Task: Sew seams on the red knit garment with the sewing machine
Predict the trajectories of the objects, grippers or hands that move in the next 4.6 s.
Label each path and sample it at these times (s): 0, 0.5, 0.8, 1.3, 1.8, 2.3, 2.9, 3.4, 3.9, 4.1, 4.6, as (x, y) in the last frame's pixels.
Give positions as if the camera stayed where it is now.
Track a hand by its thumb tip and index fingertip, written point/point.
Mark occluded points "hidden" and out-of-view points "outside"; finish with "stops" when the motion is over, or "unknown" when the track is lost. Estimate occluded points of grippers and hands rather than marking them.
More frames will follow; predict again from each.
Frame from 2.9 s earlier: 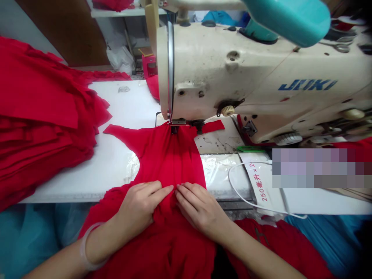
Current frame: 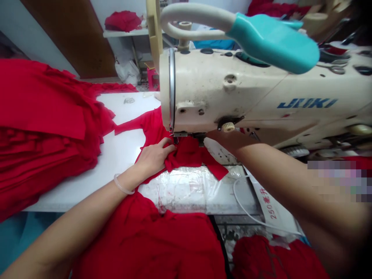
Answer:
red knit garment piece: (169, 151) (174, 192) (170, 195) (169, 192) (169, 189) (170, 187) (170, 185) (173, 180) (173, 169) (172, 164) (169, 155)
left hand: (171, 156)/(175, 148) (163, 160)/(174, 148) (170, 177)/(171, 170) (174, 177)/(174, 172) (174, 185)/(177, 180) (175, 188)/(180, 186) (171, 193)/(179, 187) (167, 191)/(178, 184) (166, 172)/(174, 166) (167, 164)/(175, 157) (166, 144)/(170, 141)

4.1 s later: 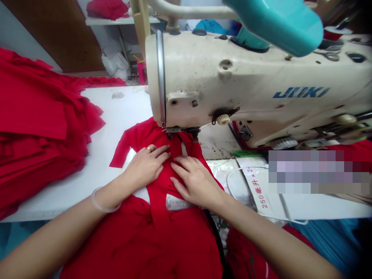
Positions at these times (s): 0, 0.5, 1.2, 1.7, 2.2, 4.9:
red knit garment piece: (166, 161) (162, 152) (166, 157) (166, 151) (168, 149) (144, 115)
left hand: (161, 161)/(169, 154) (159, 141)/(164, 137) (161, 158)/(169, 149) (157, 152)/(169, 149) (158, 147)/(169, 144) unknown
right hand: (174, 175)/(170, 164) (171, 161)/(166, 152) (175, 156)/(175, 146) (198, 152)/(194, 139) unknown

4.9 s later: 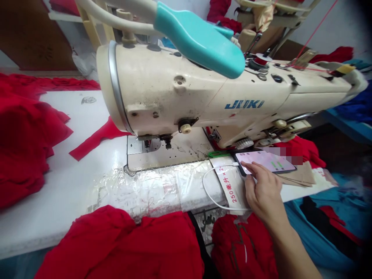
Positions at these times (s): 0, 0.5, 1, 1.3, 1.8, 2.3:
red knit garment piece: hidden (98, 189) (138, 202) (133, 192) (130, 190) (129, 193)

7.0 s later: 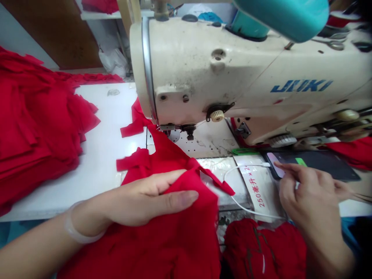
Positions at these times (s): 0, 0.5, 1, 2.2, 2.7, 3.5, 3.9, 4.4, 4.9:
red knit garment piece: (169, 186) (165, 186) (157, 180) (161, 182) (162, 182) (164, 181) (165, 177) (163, 180) (162, 177)
left hand: (195, 207)/(198, 211) (154, 195)/(153, 174) (177, 159)/(180, 160) (198, 149)/(200, 154) (184, 165)/(191, 155) (180, 169)/(185, 162) (172, 178)/(167, 180) (139, 169)/(142, 159) (168, 195)/(165, 167)

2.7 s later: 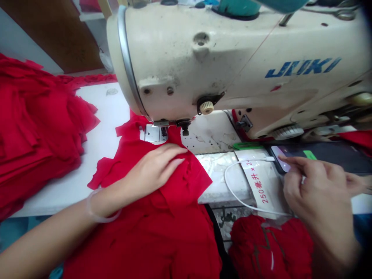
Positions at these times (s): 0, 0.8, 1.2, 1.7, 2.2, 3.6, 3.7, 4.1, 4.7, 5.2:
red knit garment piece: (157, 178) (162, 177) (162, 174) (160, 177) (160, 174) (158, 172) (160, 170) (155, 169) stops
left hand: (180, 161)/(187, 151) (177, 165)/(183, 158) (169, 174)/(164, 177) (135, 167)/(139, 156) (165, 192)/(163, 164) (161, 187)/(157, 145) (156, 183)/(155, 141) (153, 255)/(165, 241) (156, 261)/(167, 242) (145, 223)/(144, 229)
right hand: (291, 168)/(285, 158) (290, 169)/(283, 160) (294, 170)/(283, 158) (290, 169)/(284, 159) (291, 168)/(284, 159) (169, 175)/(166, 154) (167, 172)/(173, 142) (204, 230)/(210, 241) (196, 268)/(194, 259) (186, 276)/(183, 268)

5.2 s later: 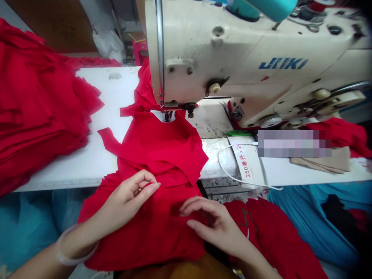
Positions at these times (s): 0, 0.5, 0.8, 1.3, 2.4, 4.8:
red knit garment piece: (160, 149) (160, 149) (160, 149) (159, 152) (160, 148) (158, 135)
left hand: (158, 184)/(155, 191) (156, 181)/(154, 183) (131, 172)/(136, 172) (160, 119)/(163, 122) (161, 149)/(171, 146) (156, 120)/(164, 120)
right hand: (190, 220)/(187, 217) (159, 211)/(164, 202) (166, 204)/(162, 191) (172, 147)/(167, 147) (175, 149)/(168, 148) (228, 139)/(227, 129)

